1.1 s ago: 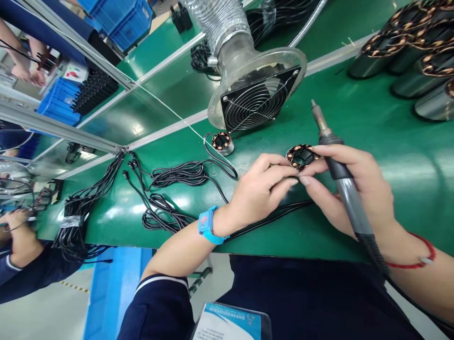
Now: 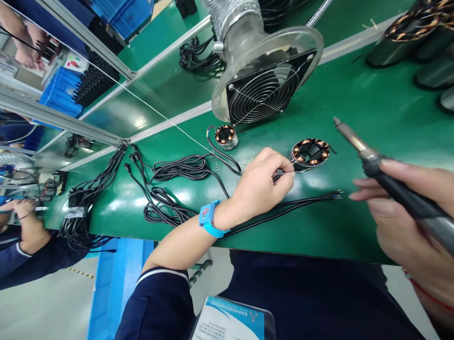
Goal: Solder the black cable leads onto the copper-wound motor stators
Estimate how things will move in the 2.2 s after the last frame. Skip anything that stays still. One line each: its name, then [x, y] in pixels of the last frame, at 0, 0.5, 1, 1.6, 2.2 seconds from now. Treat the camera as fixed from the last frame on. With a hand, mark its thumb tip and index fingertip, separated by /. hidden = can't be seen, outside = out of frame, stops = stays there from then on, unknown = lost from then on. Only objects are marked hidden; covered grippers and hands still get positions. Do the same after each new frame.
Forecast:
soldering iron: [397, 189] [385, 217] [392, 210] [351, 169] [339, 171]
copper-wound motor stator: [310, 154] [310, 154] [310, 154] [306, 154] [308, 168]
left hand: [288, 172]/[289, 178] [288, 171]/[289, 178] [288, 171]/[291, 178] [289, 172]/[290, 175] [297, 167]/[285, 171]
right hand: [361, 195]/[374, 163] [366, 226]/[357, 216] [350, 212]/[351, 200] [317, 168]/[310, 143] [305, 176]/[300, 150]

